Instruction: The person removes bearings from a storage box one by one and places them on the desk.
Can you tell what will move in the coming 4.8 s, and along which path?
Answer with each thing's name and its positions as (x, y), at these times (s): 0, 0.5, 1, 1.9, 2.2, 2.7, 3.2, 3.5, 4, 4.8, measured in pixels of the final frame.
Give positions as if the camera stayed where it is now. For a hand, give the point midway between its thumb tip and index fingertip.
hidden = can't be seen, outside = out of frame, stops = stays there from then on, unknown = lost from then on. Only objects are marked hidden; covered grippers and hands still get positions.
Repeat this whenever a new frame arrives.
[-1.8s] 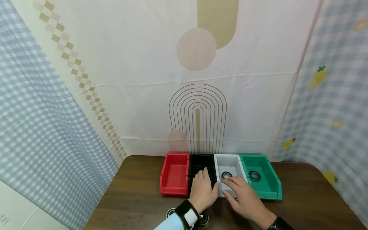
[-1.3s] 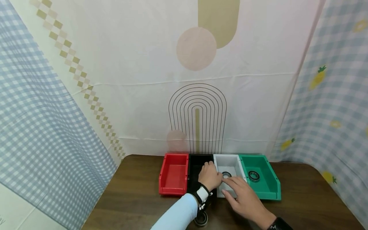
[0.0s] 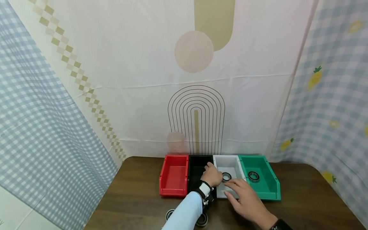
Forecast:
right hand: (225, 188) (224, 189) (224, 190) (226, 185) (226, 184) (225, 182) (224, 181) (222, 177) stops

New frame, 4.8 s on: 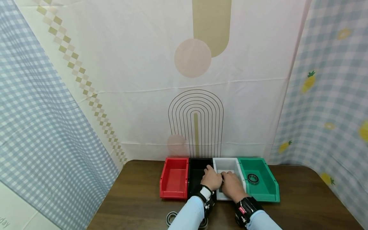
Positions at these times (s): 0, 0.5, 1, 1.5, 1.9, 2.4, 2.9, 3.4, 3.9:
black and silver ball bearing: (223, 179) (223, 179) (223, 179) (223, 179) (223, 182) (228, 187) (236, 200) (235, 203) (232, 206)
right hand: (223, 179) (223, 179) (222, 180) (222, 179) (224, 179) (227, 186) (232, 199) (230, 202) (228, 205)

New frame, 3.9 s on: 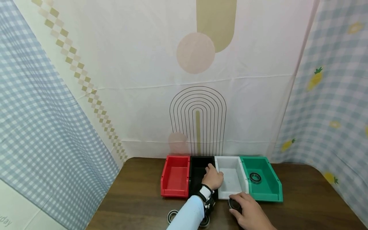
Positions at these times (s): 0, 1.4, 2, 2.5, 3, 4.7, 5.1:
black and silver ball bearing: (235, 205) (233, 212) (233, 213) (234, 215) (234, 216) (238, 214) (238, 214)
left hand: (216, 167) (216, 166) (216, 166) (216, 166) (216, 167) (224, 169) (222, 186)
right hand: (230, 205) (231, 213) (231, 212) (233, 217) (232, 219) (231, 213) (242, 193)

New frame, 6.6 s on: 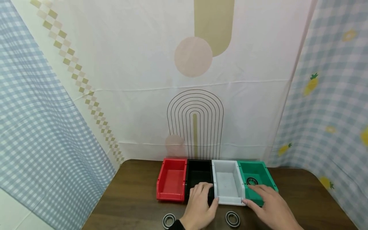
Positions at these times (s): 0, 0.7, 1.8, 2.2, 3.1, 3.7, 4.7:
left hand: (217, 191) (239, 180) (244, 175) stops
right hand: (245, 194) (245, 191) (247, 189) (248, 189) (251, 189) (252, 188) (250, 180)

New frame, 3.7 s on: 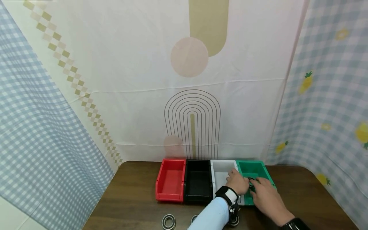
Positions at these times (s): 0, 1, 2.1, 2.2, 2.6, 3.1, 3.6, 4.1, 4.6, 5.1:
black and silver ball bearing: (251, 183) (249, 182) (249, 180) (249, 180) (249, 180) (249, 180) (250, 180) (253, 185) (262, 205) (262, 211)
right hand: (250, 186) (248, 178) (249, 178) (249, 178) (248, 178) (248, 178) (248, 178) (250, 182) (257, 201) (256, 208)

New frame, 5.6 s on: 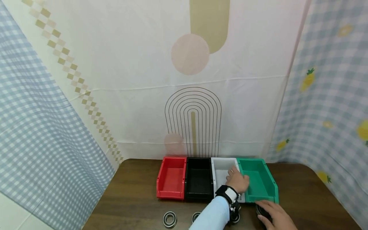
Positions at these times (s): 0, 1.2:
black and silver ball bearing: (263, 212) (262, 225)
right hand: (256, 209) (256, 225)

